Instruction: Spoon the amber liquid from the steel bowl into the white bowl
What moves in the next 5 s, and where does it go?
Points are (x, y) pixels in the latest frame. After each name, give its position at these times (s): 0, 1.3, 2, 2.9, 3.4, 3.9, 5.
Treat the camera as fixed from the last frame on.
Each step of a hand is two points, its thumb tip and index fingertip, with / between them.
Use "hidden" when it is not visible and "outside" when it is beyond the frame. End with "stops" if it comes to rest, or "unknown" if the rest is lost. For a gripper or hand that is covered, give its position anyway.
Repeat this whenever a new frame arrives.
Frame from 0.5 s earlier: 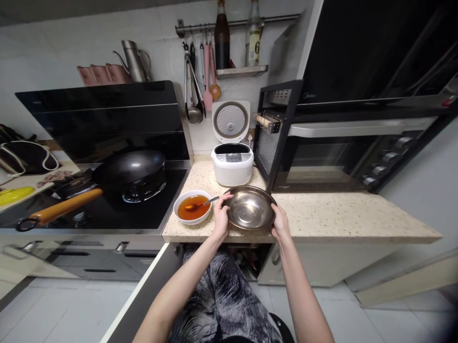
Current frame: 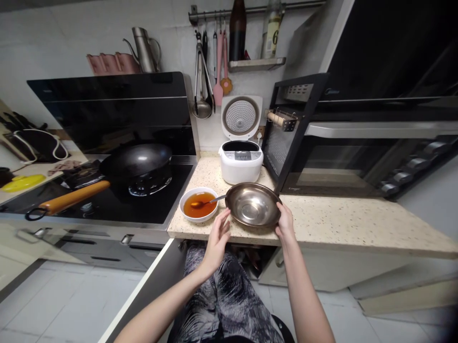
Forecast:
metal spoon: (208, 202) (208, 202) (208, 202) (208, 202) (207, 205) (211, 209) (209, 214)
left hand: (228, 229)/(229, 212) (183, 199)/(189, 191) (185, 199)/(190, 190) (187, 198)/(191, 191) (187, 199)/(191, 191) (188, 200)/(193, 192) (188, 198)/(196, 192)
right hand: (275, 202)/(272, 200) (217, 198)/(217, 198) (217, 197)/(218, 196) (217, 198)/(221, 199) (216, 204)/(220, 204) (218, 207)/(216, 206) (219, 217)/(215, 219)

